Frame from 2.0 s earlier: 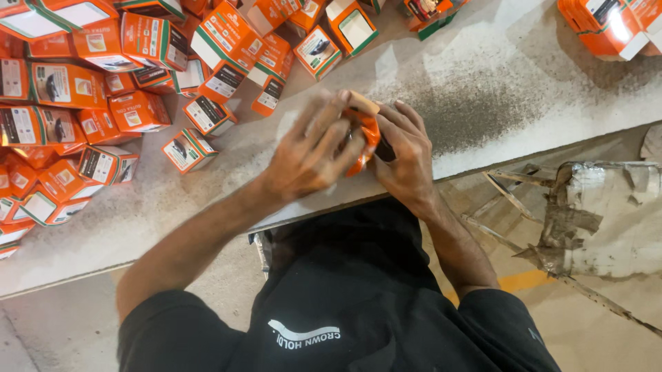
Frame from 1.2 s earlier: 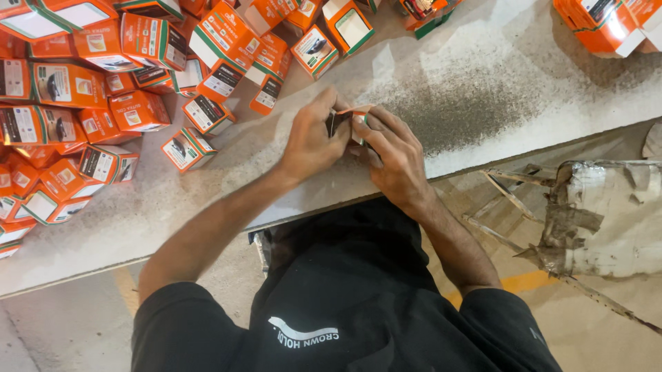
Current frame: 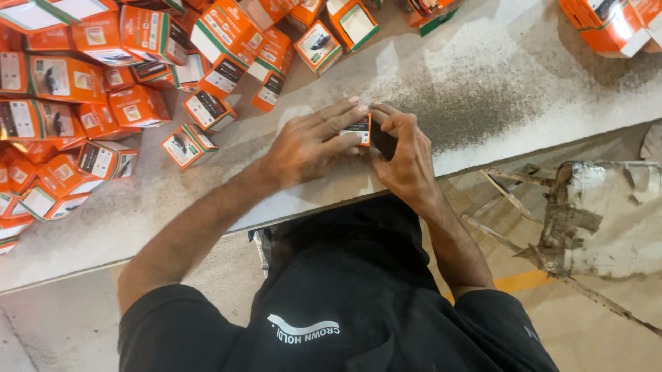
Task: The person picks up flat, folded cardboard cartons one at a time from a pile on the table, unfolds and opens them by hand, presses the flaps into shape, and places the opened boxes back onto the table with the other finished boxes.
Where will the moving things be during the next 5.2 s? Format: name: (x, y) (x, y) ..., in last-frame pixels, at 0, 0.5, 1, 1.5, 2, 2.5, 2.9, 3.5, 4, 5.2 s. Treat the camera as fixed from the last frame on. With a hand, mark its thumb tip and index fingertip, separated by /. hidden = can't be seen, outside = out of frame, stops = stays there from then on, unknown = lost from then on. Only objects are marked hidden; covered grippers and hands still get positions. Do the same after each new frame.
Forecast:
small orange carton: (356, 129) (258, 45) hidden hidden hidden hidden hidden hidden hidden hidden
small orange carton: (228, 38) (228, 38) (424, 123) (516, 30) (468, 67) (384, 125) (385, 112) (387, 122) (382, 122) (379, 136)
orange plastic packet: hidden hidden hidden hidden (408, 89) (367, 149) (378, 144) (377, 124) (378, 126) hidden
left hand: (350, 154)/(351, 140) (272, 93)/(279, 74) (381, 123)/(411, 113) (427, 7)/outside (397, 105)/(413, 68) (356, 170)/(341, 166) (371, 158)/(380, 129) (379, 126)/(373, 108) (374, 144)/(379, 110) (368, 154)/(383, 129)
right hand: (367, 148)/(388, 125) (354, 149)/(388, 97) (441, 123)/(394, 113) (450, 99)/(510, 61) (436, 84)/(480, 51) (372, 138)/(388, 104) (371, 143)/(383, 103) (372, 145)/(383, 105) (377, 148)/(408, 105) (383, 150)/(399, 129)

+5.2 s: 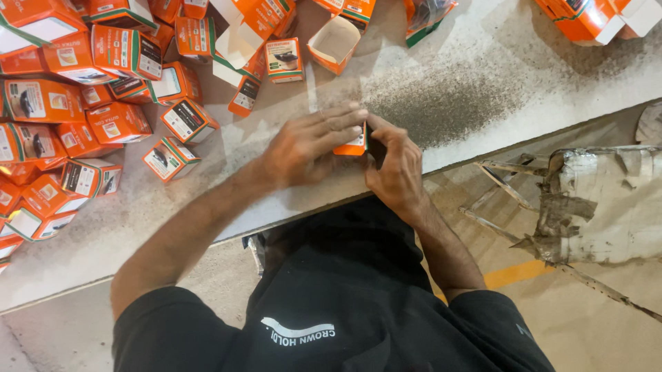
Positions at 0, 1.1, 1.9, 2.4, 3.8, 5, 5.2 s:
small orange carton: (334, 44) (334, 44) (404, 104) (364, 121) (346, 120) (351, 128) (349, 127)
orange plastic packet: (427, 17) (427, 17) (447, 2) (366, 160) hidden hidden hidden
left hand: (345, 156)/(357, 131) (329, 156)/(340, 141) (429, 20)/outside (356, 161)/(372, 156) (340, 134)/(348, 100) (341, 153)/(335, 143) (334, 154)/(330, 148)
right hand: (362, 151)/(375, 129) (352, 148)/(353, 125) (380, 128)/(416, 88) (356, 139)/(418, 82) (370, 145)/(351, 103) (368, 148)/(375, 123) (353, 143)/(367, 116)

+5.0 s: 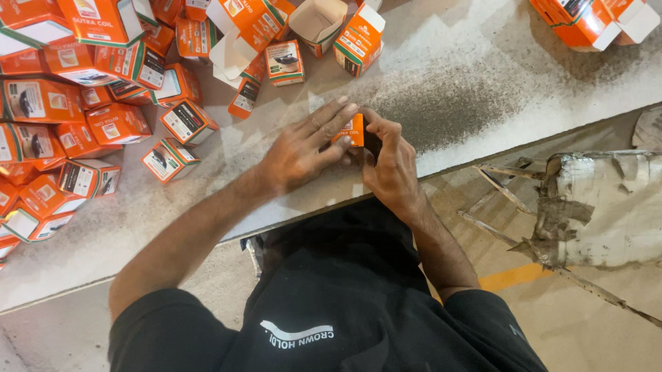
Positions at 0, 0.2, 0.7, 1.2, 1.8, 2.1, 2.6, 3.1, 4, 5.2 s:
small orange carton: (350, 131) (349, 130) (251, 154) (129, 183) stops
small orange carton: (359, 43) (359, 43) (365, 48) (405, 100) (359, 105) (355, 113) (350, 114) (350, 115) (351, 124) hidden
orange plastic packet: hidden hidden hidden (418, 0) (355, 130) (356, 124) (353, 125) hidden hidden hidden
small orange carton: (319, 23) (319, 23) (319, 23) (319, 23) (319, 23) (319, 23) (319, 23) (319, 23) (319, 23) (407, 97)
left hand: (340, 156)/(334, 146) (333, 157)/(329, 151) (334, 102)/(335, 86) (405, 10)/outside (341, 133)/(349, 123) (353, 136)/(352, 110) (347, 109)/(344, 100) (346, 115)/(343, 110) (338, 143)/(339, 137) (404, 7)/outside
right hand: (367, 151)/(374, 126) (352, 146)/(367, 120) (364, 72)/(380, 52) (391, 124)/(477, 80) (359, 139)/(363, 100) (349, 140)/(358, 105) (349, 142)/(367, 107) (355, 135)/(354, 106) (359, 139)/(381, 123) (393, 119)/(409, 80)

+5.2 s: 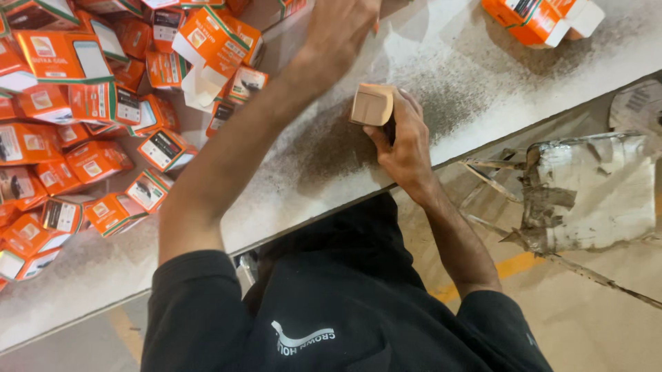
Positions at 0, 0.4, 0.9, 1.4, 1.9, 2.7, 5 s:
small orange carton: (372, 106) (349, 125) (328, 132) (325, 135) (325, 136) (329, 138) hidden
orange plastic packet: (374, 25) (318, 131) (331, 138) (332, 138) hidden hidden hidden
left hand: (365, 22)/(374, 4) (311, 144)/(318, 124) (330, 151)/(336, 133) (335, 130)/(327, 120) (308, 135)/(328, 125) (325, 157)/(331, 146) (351, 36)/(338, 3)
right hand: (365, 128)/(375, 90) (344, 148)/(347, 112) (343, 153)/(332, 116) (327, 157)/(336, 111) (332, 156)/(330, 128) (336, 152)/(356, 135) (363, 138)/(376, 103)

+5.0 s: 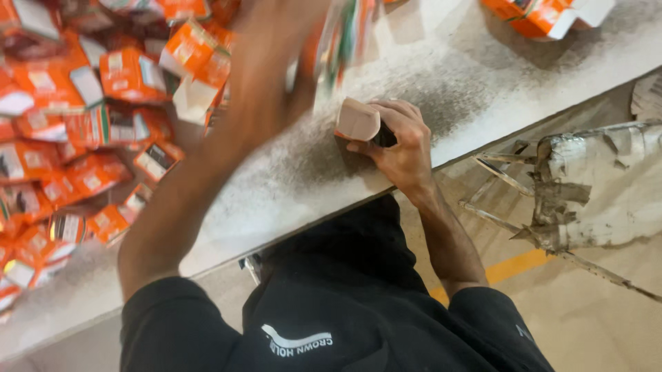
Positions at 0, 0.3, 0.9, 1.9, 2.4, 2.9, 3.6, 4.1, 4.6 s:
small orange carton: (358, 121) (322, 120) (313, 136) (316, 133) (322, 136) (319, 136) hidden hidden hidden
orange plastic packet: (341, 41) (318, 140) (310, 140) hidden hidden hidden hidden hidden hidden
small orange carton: (199, 57) (199, 57) (199, 57) (199, 57) (199, 57) (199, 57) (294, 63) (361, 110) (348, 123)
left hand: (329, 45)/(312, 11) (314, 157)/(315, 159) (322, 141)/(308, 129) (311, 131)/(319, 123) (316, 153)/(316, 139) (310, 161)/(305, 158) (307, 104)/(311, 91) unknown
right hand: (354, 145)/(365, 109) (327, 154)/(321, 117) (316, 161)/(330, 116) (323, 147)/(319, 123) (323, 151)/(350, 129) (326, 148)/(347, 130) (342, 147)/(354, 91) (356, 136)/(379, 90) (341, 146)/(356, 109)

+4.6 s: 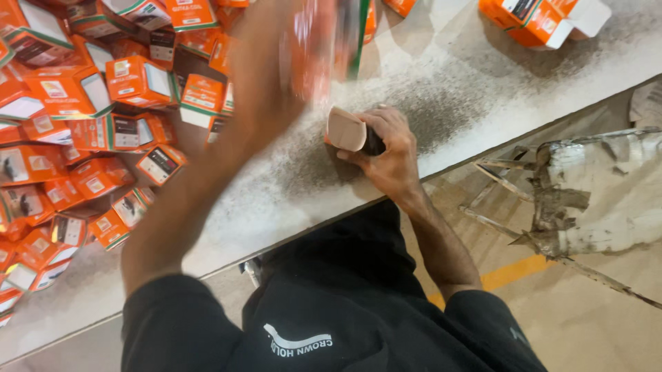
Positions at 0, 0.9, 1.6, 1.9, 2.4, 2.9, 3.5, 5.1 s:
small orange carton: (346, 130) (326, 140) (320, 135) (320, 133) (320, 134) (319, 143) (316, 145) hidden
right hand: (339, 153)/(355, 117) (317, 166)/(328, 126) (323, 164)/(336, 124) (320, 164)/(323, 135) (319, 158)/(322, 138) (332, 155)/(343, 143) (321, 165)/(329, 135) (344, 149)/(357, 110)

